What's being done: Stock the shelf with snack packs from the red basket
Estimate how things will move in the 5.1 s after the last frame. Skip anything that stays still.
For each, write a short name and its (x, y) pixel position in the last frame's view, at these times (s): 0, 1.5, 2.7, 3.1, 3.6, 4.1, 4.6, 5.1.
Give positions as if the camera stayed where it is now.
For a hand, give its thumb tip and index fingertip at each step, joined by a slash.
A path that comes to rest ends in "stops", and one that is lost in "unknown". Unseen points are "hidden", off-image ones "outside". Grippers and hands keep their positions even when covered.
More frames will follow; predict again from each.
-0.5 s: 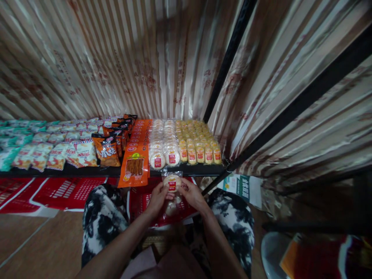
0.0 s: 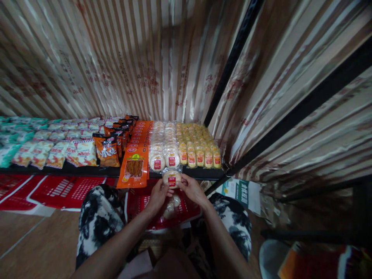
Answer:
round white rice cracker pack with red label: (172, 179) (172, 165) stops
left hand: (170, 182)/(169, 182) (164, 181)/(168, 167) (164, 183)/(167, 168) (165, 175)/(165, 162) (168, 168)/(166, 156) (170, 163)/(165, 152) unknown
right hand: (177, 182)/(174, 180) (179, 169)/(178, 164) (176, 170)/(180, 159) (176, 170)/(180, 159) (176, 169)/(180, 159) (178, 168)/(181, 158) (181, 153)/(179, 145) (181, 149)/(179, 144)

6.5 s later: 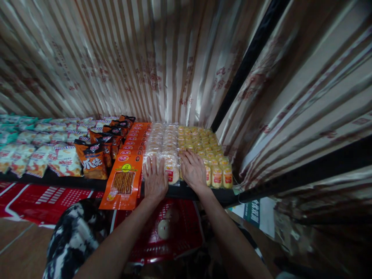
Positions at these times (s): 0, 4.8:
right hand: (183, 162)/(179, 154) (162, 142)/(167, 135)

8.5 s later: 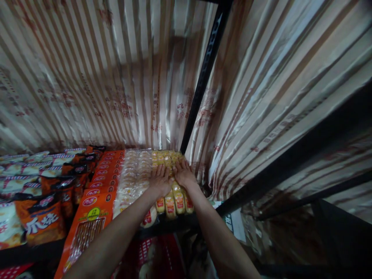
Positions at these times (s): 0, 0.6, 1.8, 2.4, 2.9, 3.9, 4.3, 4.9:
left hand: (173, 178)/(168, 169) (180, 199)/(177, 182) (176, 233)/(175, 213) (148, 252)/(150, 230) (148, 255)/(149, 232) (134, 243)/(133, 223) (134, 240)/(134, 220) (131, 239)/(134, 218)
right hand: (174, 168)/(176, 162) (188, 180)/(192, 171) (182, 209)/(189, 194) (163, 228)/(165, 209) (161, 231)/(162, 212) (140, 235)/(138, 216) (141, 234)/(139, 215) (139, 235)/(136, 218)

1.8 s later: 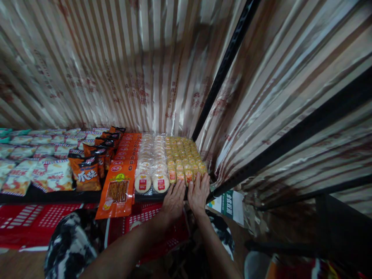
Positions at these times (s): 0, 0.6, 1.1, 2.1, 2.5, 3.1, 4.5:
left hand: (186, 200)/(186, 186) (163, 209)/(165, 195) (163, 211)/(164, 196) (152, 202)/(152, 188) (153, 200)/(152, 187) (151, 198)/(153, 185) (122, 174)/(122, 166)
right hand: (192, 183)/(199, 172) (175, 194)/(178, 181) (174, 197)/(176, 183) (157, 197)/(156, 184) (158, 196)/(156, 184) (157, 196)/(155, 184) (120, 197)/(121, 184)

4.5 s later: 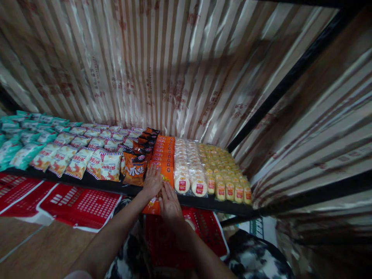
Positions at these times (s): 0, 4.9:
right hand: (161, 198)/(161, 185) (181, 237)/(177, 230)

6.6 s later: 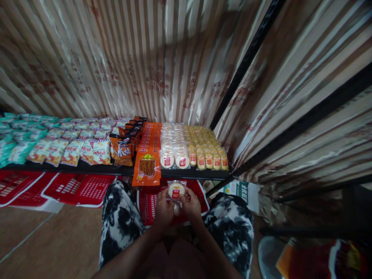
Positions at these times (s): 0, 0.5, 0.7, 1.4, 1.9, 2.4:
round white rice cracker pack with red label: (176, 191) (173, 178) (172, 173) (169, 165) stops
left hand: (169, 202)/(169, 190) (167, 188)/(168, 176) (166, 182)/(166, 172) (164, 175)/(163, 164) (164, 174)/(163, 162) (165, 174)/(167, 167)
right hand: (182, 195)/(182, 188) (181, 180)/(180, 174) (178, 175)/(178, 170) (174, 169)/(176, 161) (173, 170)/(176, 160) (172, 174)/(171, 165)

